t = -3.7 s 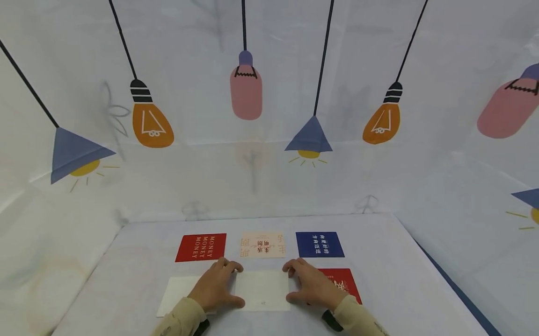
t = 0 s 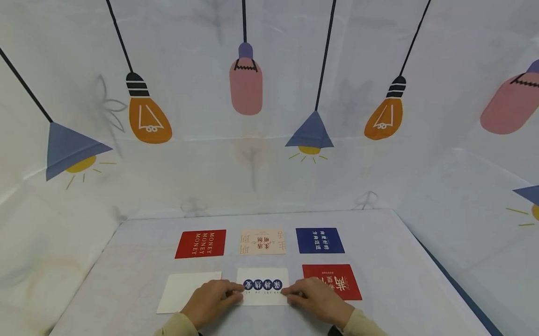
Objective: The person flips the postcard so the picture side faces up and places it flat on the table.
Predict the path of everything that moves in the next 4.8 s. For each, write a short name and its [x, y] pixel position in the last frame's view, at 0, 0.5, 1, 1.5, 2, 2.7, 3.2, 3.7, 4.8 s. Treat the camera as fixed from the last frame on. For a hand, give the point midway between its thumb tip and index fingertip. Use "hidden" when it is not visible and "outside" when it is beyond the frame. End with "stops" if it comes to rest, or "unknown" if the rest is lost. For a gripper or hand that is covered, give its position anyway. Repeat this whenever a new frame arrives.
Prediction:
white postcard with large blue characters: [184, 290] [184, 290] [184, 290] [184, 290] [184, 290] [184, 290] [186, 296] [187, 300] [181, 305]
left hand: [243, 301] [242, 296] [202, 279] [172, 290] [172, 293] [172, 294] [172, 290] [168, 278] [161, 284]
right hand: [284, 303] [283, 304] [280, 286] [265, 278] [240, 277] [212, 287] [212, 288] [211, 287] [205, 287]

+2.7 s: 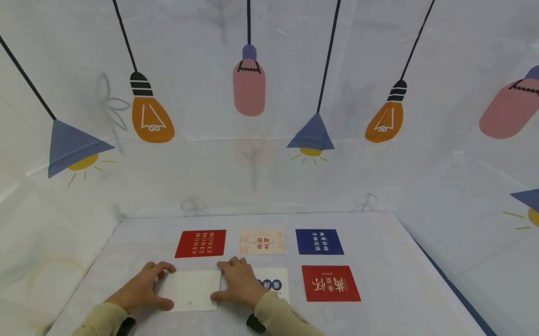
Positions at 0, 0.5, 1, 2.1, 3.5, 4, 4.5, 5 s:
left hand: [172, 293] [172, 289] [168, 277] [162, 282] [155, 296] [161, 301] [163, 307] [164, 309]
right hand: [212, 286] [212, 287] [211, 286] [205, 286] [200, 293] [201, 299] [201, 301] [202, 306]

